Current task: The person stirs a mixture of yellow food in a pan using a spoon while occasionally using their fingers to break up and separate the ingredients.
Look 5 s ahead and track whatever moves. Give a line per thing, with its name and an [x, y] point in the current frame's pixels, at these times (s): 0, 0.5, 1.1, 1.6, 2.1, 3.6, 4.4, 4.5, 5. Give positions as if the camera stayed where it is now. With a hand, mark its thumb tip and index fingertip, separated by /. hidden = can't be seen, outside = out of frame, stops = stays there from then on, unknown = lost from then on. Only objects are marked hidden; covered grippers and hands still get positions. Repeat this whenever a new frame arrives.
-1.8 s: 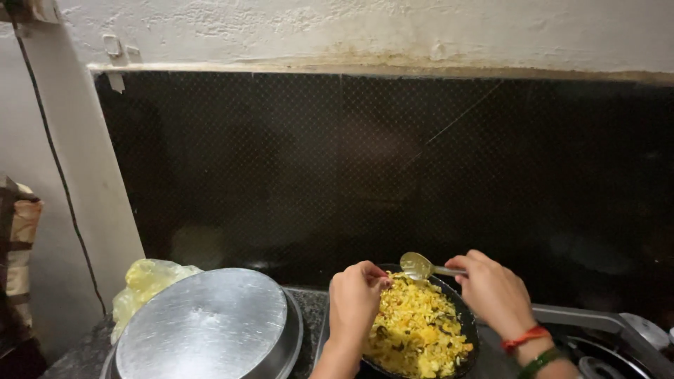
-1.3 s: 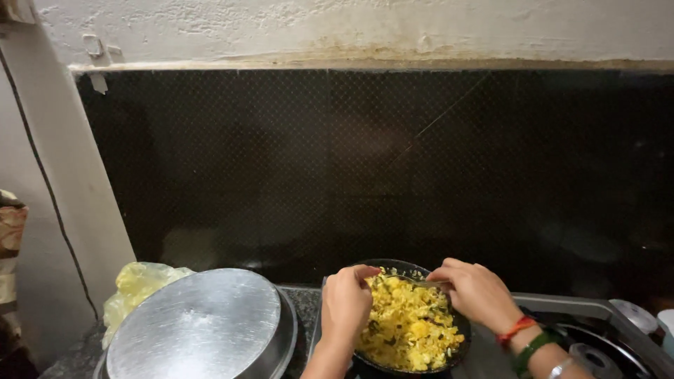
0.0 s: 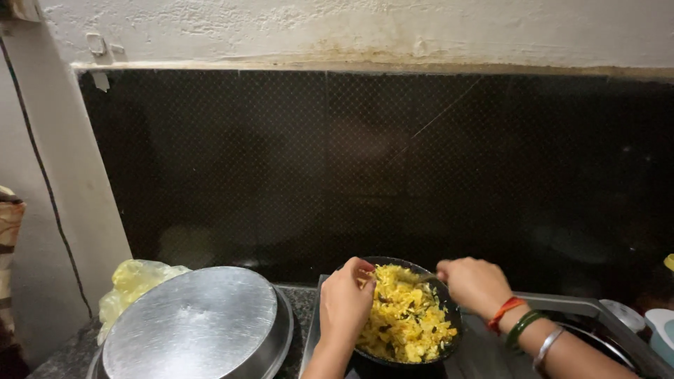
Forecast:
metal spoon: [419, 278] [445, 292] [418, 284] [450, 317] [413, 301] [409, 270] [421, 279] [417, 275] [443, 293]
left hand: [372, 279]/[367, 270] [370, 275]/[368, 272] [363, 273]/[362, 272] [363, 271]/[361, 269] [362, 270]/[361, 269] [332, 244]/[346, 247] [346, 243]/[362, 248] stops
right hand: [448, 275]/[443, 280] [467, 296]/[455, 290] [446, 280]/[449, 290] [476, 304]/[469, 306] [442, 297]/[440, 307] [429, 263]/[411, 267] [435, 279]/[418, 278] [447, 275]/[424, 271] [470, 290]/[445, 285]

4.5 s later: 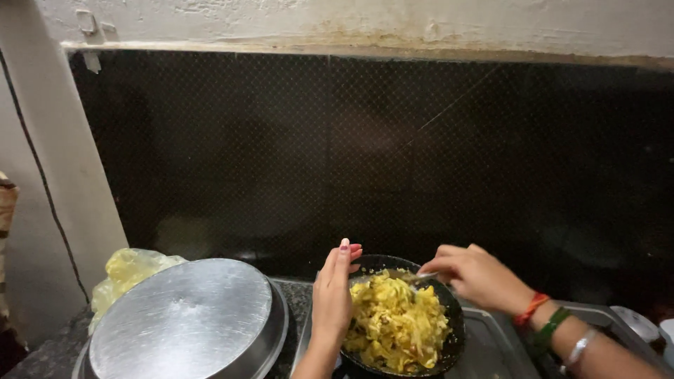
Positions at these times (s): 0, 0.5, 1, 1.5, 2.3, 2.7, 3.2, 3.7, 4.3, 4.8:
metal spoon: [415, 278] [441, 297] [422, 305] [446, 271] [424, 301] [389, 292] [397, 348] [421, 326] [403, 299] [423, 270]
right hand: [446, 279]/[422, 274] [471, 296]/[445, 289] [434, 297]/[434, 304] [465, 270]/[464, 266] [443, 296]/[443, 304] [427, 296]/[414, 295] [432, 337]/[418, 330] [440, 320]/[443, 324] [429, 303]/[421, 294] [449, 276]/[443, 271]

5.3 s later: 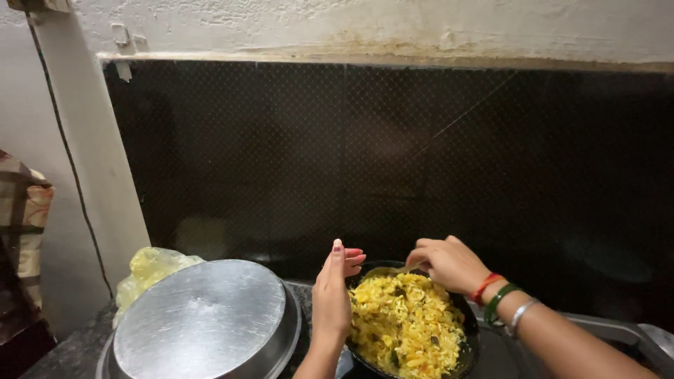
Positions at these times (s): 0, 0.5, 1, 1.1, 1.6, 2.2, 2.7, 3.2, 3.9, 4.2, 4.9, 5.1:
metal spoon: [400, 271] [427, 293] [404, 287] [411, 268] [423, 283] [448, 304] [422, 300] [438, 300] [439, 324] [425, 304] [414, 352] [419, 351]
left hand: [333, 246]/[358, 255] [343, 248]/[369, 256] [348, 251]/[373, 260] [347, 249]/[372, 261] [348, 248]/[368, 256] [350, 248]/[369, 255] [349, 251]/[368, 257] [358, 250]/[378, 257] [360, 253]/[379, 260] [350, 252]/[372, 258] [344, 252]/[364, 255] [346, 253]/[367, 260]
right hand: [426, 267]/[411, 268] [463, 278]/[445, 283] [453, 281]/[427, 276] [454, 264]/[435, 263] [439, 281]/[428, 281] [455, 305]/[452, 301] [442, 294]/[450, 306] [460, 295]/[458, 295] [445, 329]/[441, 322] [452, 294]/[458, 310] [448, 341]/[443, 342] [455, 333]/[451, 328]

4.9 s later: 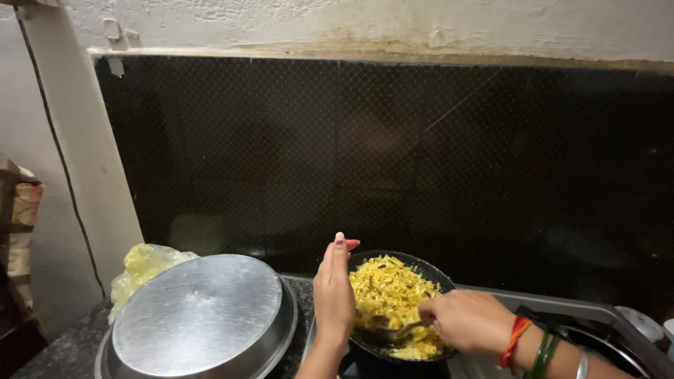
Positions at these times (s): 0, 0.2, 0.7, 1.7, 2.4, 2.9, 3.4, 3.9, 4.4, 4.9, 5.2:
metal spoon: [402, 331] [408, 332] [421, 302] [387, 277] [418, 273] stops
left hand: [335, 239]/[354, 243] [337, 241]/[358, 248] [341, 241]/[361, 249] [372, 262]/[371, 265] [375, 265]/[372, 266] [389, 262]/[387, 268] [399, 255]/[395, 269] [402, 256]/[389, 272] [403, 259]/[390, 250] [416, 251]/[406, 251] [417, 252]/[403, 261]
right hand: [434, 322]/[430, 324] [441, 315]/[437, 312] [429, 303]/[430, 297] [392, 292]/[385, 287] [393, 275]/[395, 272] [393, 268]/[395, 259] [408, 261]/[409, 263] [408, 262]/[419, 266] [427, 262]/[426, 252] [456, 271]/[444, 252] [442, 269]/[434, 253]

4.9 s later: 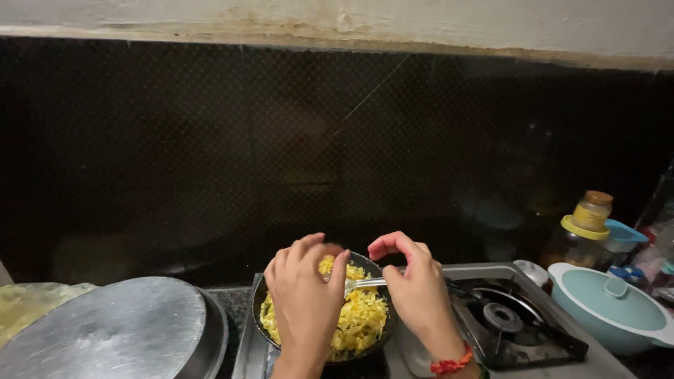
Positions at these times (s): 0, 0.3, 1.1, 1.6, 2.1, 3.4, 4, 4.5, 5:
metal spoon: [362, 283] [362, 283] [344, 292] [342, 284] [346, 273] [352, 272] [370, 274] [346, 302] [342, 285]
left hand: [347, 254]/[336, 254] [349, 253]/[336, 264] [310, 253]/[298, 232] [293, 258]/[273, 229] [287, 258]/[271, 235] [291, 264]/[280, 249] [296, 265]/[287, 250] stops
right hand: [389, 267]/[376, 249] [375, 267]/[367, 250] [366, 297]/[367, 287] [367, 276]/[370, 273] [361, 274]/[363, 267] [378, 258]/[383, 270] [393, 264]/[390, 259] [361, 294]/[361, 295] [377, 263]/[377, 261]

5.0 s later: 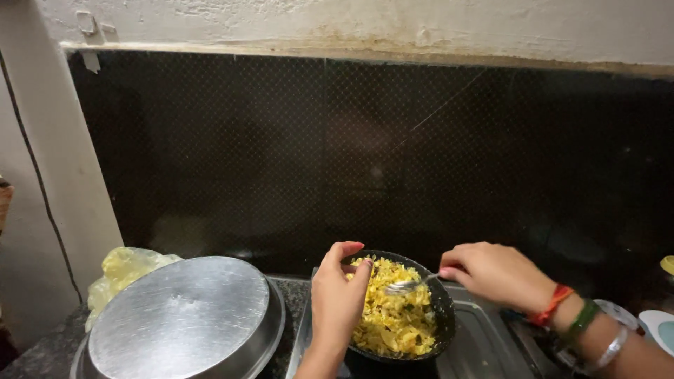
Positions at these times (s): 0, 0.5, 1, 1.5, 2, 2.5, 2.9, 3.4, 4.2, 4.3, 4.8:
metal spoon: [416, 283] [432, 326] [419, 280] [432, 272] [405, 264] [418, 262] [437, 290] [412, 292] [442, 289] [428, 285] [434, 287]
left hand: [367, 260]/[358, 247] [367, 259]/[358, 247] [364, 259]/[355, 246] [365, 254]/[355, 243] [337, 243]/[339, 247] [346, 243]/[347, 248] [350, 246]/[350, 249] [352, 247]/[351, 252] [363, 240]/[368, 254] [360, 242]/[367, 255] [337, 242]/[346, 251]
right hand: [443, 272]/[442, 271] [450, 327]/[437, 320] [447, 279]/[448, 291] [457, 274]/[450, 268] [429, 264]/[418, 262] [455, 257]/[435, 258] [449, 292]/[439, 287] [429, 284]/[436, 298] [459, 284]/[459, 280] [456, 280]/[457, 284] [450, 274]/[454, 278]

